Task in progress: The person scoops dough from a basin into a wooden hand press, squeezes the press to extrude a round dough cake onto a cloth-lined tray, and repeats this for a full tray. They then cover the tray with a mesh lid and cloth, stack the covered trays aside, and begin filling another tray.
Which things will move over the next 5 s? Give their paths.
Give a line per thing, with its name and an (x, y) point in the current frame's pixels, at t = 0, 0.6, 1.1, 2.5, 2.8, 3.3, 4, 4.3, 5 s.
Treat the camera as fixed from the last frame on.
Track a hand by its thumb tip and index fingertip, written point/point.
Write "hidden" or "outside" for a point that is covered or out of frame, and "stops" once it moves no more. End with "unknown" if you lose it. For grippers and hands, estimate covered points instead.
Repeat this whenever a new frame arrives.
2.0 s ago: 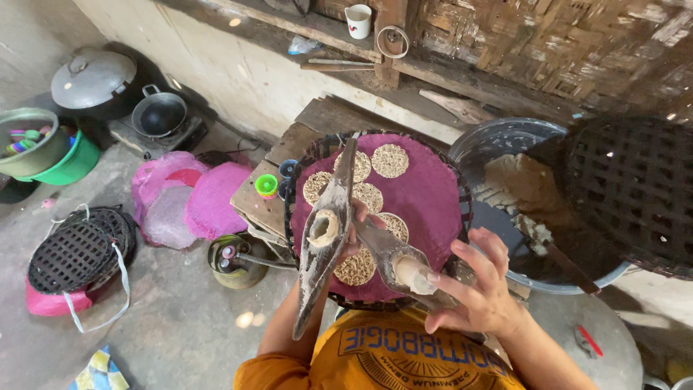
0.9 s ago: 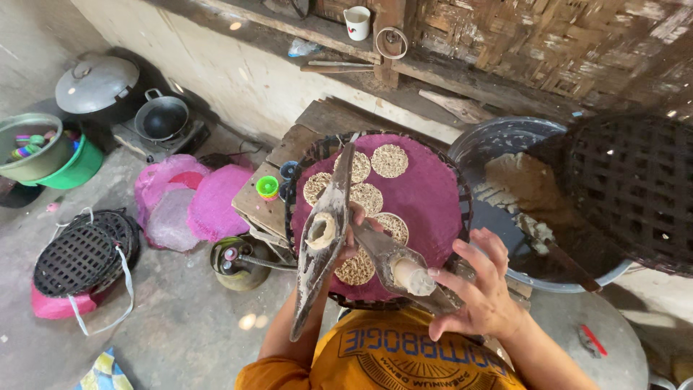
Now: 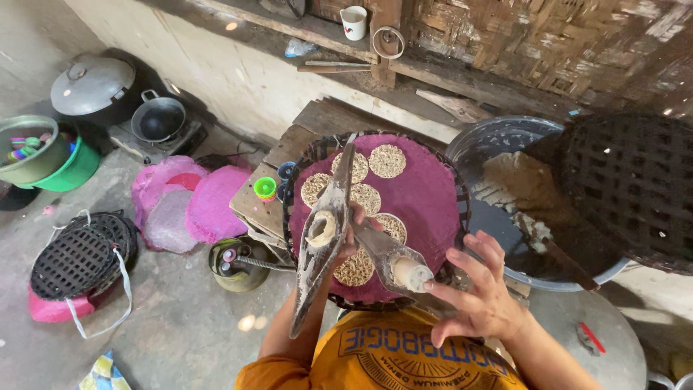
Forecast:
wooden press barrel with handles: (322, 231) (311, 239) (318, 249) (472, 244) (466, 232) (459, 208) (466, 223) (450, 204) (441, 215)
wooden press plunger: (402, 270) (401, 276) (417, 284) (503, 287) (501, 268) (491, 244) (496, 262) (478, 248) (469, 258)
wooden spatula: (559, 255) (536, 235) (560, 256) (603, 226) (597, 248) (580, 232) (598, 226) (617, 193) (574, 221)
left hand: (355, 242)/(356, 219) (337, 255)/(340, 232) (340, 256)/(352, 245) (475, 253)/(482, 226) (472, 242)/(468, 222) (464, 210)/(461, 195) (466, 228)/(460, 215) (458, 210)/(454, 197) (451, 215)/(451, 197)
right hand: (429, 346)/(428, 285) (535, 237)/(549, 241) (576, 262)/(577, 264) (667, 239)/(631, 209) (552, 256)/(530, 235) (629, 259)/(597, 220) (550, 244)/(530, 222) (619, 217)/(633, 187) (592, 231)/(607, 213)

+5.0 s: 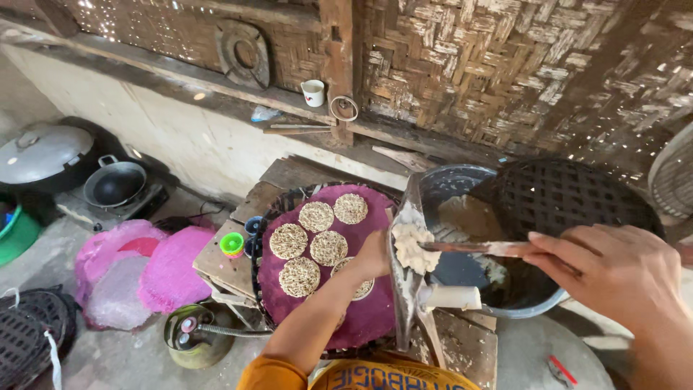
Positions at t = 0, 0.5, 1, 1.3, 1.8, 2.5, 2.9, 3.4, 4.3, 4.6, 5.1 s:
wooden press barrel with handles: (405, 258) (397, 247) (421, 261) (425, 260) (422, 258) (414, 240) (427, 250) (414, 237) (385, 225) (340, 209) (363, 264)
wooden press plunger: (435, 298) (432, 294) (452, 304) (454, 306) (453, 300) (451, 275) (457, 287) (450, 275) (427, 278) (412, 266) (444, 266)
wooden spatula: (514, 249) (485, 258) (503, 242) (516, 239) (498, 237) (470, 243) (483, 283) (469, 293) (524, 255) (493, 263) hidden
left hand: (414, 257)/(412, 240) (406, 247)/(405, 221) (419, 265)/(415, 253) (420, 259)/(415, 249) (419, 260)/(413, 250) (422, 242)/(417, 221) (435, 253)/(432, 234) (420, 240)/(413, 230) (403, 227)/(407, 212) (366, 226)/(368, 191) (371, 294)/(379, 238)
right hand: (529, 256)/(537, 239) (503, 259)/(511, 243) (519, 252)/(525, 233) (479, 254)/(487, 244) (512, 239)/(521, 231) (496, 281)/(486, 277) (510, 309)/(516, 291) (490, 307)/(497, 290) (541, 278)/(548, 268) (486, 261)/(493, 247) (481, 253)/(429, 258)

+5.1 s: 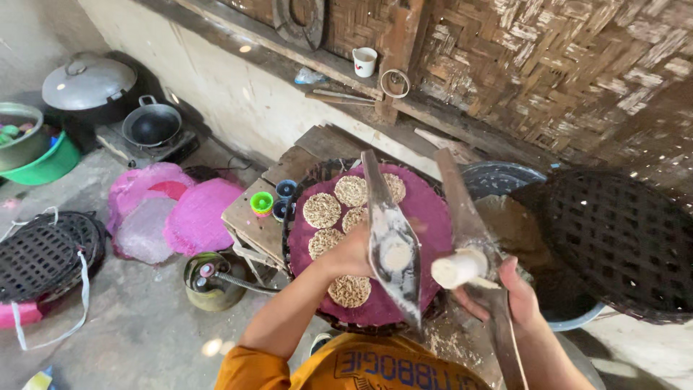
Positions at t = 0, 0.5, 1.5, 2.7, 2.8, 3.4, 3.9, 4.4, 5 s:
wooden press barrel with handles: (393, 247) (407, 245) (416, 245) (423, 262) (424, 250) (403, 253) (397, 246) (429, 223) (306, 283)
wooden press plunger: (474, 264) (459, 239) (453, 229) (455, 246) (461, 236) (430, 237) (421, 230) (465, 214) (267, 266)
left hand: (397, 278)/(415, 224) (406, 256)/(411, 239) (357, 139)/(390, 132) (352, 158)/(377, 160) (349, 147)/(376, 148) (325, 160)/(345, 163) (324, 153)/(342, 157) (402, 231)/(412, 189) (300, 253)/(291, 229)
right hand: (518, 259)/(459, 252) (447, 294)/(486, 225) (502, 267)/(456, 272) (501, 292)/(475, 294) (511, 287)/(480, 279) (470, 269)/(455, 274) (455, 266)/(449, 276) (488, 280)/(467, 259) (402, 256)/(411, 258)

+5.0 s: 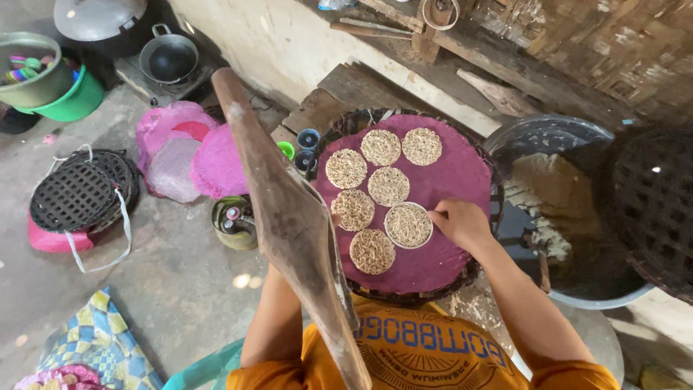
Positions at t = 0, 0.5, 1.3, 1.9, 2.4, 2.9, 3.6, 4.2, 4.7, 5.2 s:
wooden press barrel with handles: (328, 241) (313, 245) (326, 240) (324, 243) (334, 244) (337, 250) (460, 172) (366, 152) (462, 143) (482, 216)
wooden press plunger: (288, 222) (272, 225) (289, 223) (286, 228) (298, 224) (302, 229) (508, 172) (402, 135) (520, 147) (542, 208)
white ring mold: (408, 225) (453, 186) (437, 217) stops
left hand: (322, 211)/(312, 184) (306, 210)/(298, 186) (300, 200)/(290, 179) (299, 202)/(287, 179) (321, 207)/(311, 181) (329, 214)/(317, 186) (451, 183)/(455, 156) (399, 151)/(389, 129) (468, 157)/(455, 119) (438, 49)/(511, 39)
right hand: (429, 213)/(438, 215) (473, 187)/(478, 186) (401, 221)/(384, 218) (431, 203)/(424, 196) (494, 212)/(495, 208) (492, 267)/(500, 258) (540, 240)/(480, 222) (439, 243)/(441, 220) (586, 225)/(497, 191) (605, 257)/(506, 257)

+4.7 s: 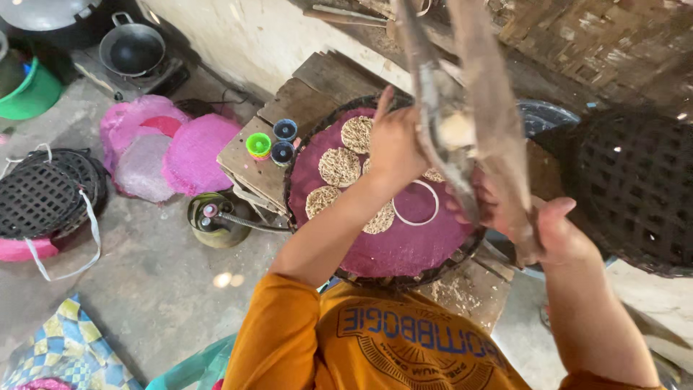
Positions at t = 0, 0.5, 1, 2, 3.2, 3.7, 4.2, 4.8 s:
wooden press barrel with handles: (439, 128) (460, 200) (443, 205) (423, 204) (340, 213) (278, 240) (287, 242) (448, 200)
wooden press plunger: (494, 130) (516, 188) (475, 192) (449, 196) (306, 193) (237, 231) (250, 232) (490, 193)
white ring mold: (416, 203) (416, 203) (416, 203) (416, 203) (416, 202) (422, 228) (404, 246) (404, 249)
left hand: (445, 142)/(431, 105) (412, 32)/(482, 23) (377, 92)/(414, 82) (364, 93)/(397, 102) (328, 174)/(334, 169) (282, 211)/(286, 198) (298, 222)/(291, 205) (431, 214)/(430, 203)
right hand: (557, 202)/(474, 174) (575, 232)/(483, 239) (506, 212)/(480, 235) (478, 219)/(479, 242) (438, 194)/(447, 196) (447, 223)/(453, 222) (428, 235)/(438, 237) (466, 192)/(500, 150)

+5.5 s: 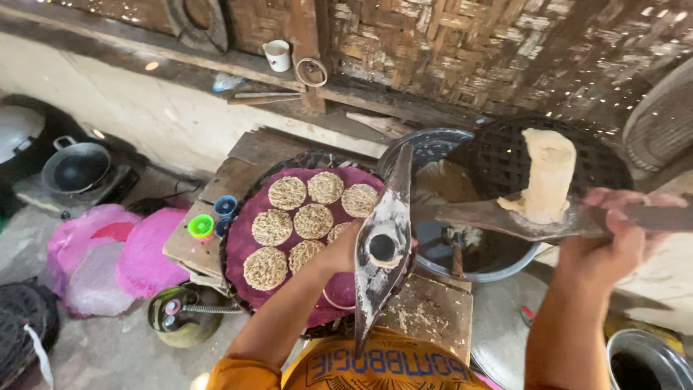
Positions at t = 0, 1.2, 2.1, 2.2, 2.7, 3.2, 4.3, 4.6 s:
wooden press barrel with handles: (382, 247) (212, 265) (209, 309) (225, 299) (268, 289) (207, 335) (368, 266) (437, 239)
wooden press plunger: (545, 211) (342, 212) (336, 259) (348, 262) (371, 280) (334, 306) (410, 290) (462, 267)
wooden spatula: (457, 256) (454, 196) (435, 208) (436, 203) (448, 210) (413, 221) (489, 207) (548, 218)
left hand: (397, 264)/(403, 235) (265, 258)/(247, 244) (259, 303)/(242, 292) (274, 285)/(259, 273) (311, 275)/(302, 259) (252, 317)/(238, 302) (386, 282)/(380, 252) (435, 251)/(432, 221)
right hand: (610, 215)/(650, 196) (442, 203)/(445, 205) (420, 211)/(414, 205) (423, 208)/(422, 212) (449, 213)/(453, 221) (401, 220)/(409, 217) (505, 228)/(499, 211) (587, 213)/(581, 226)

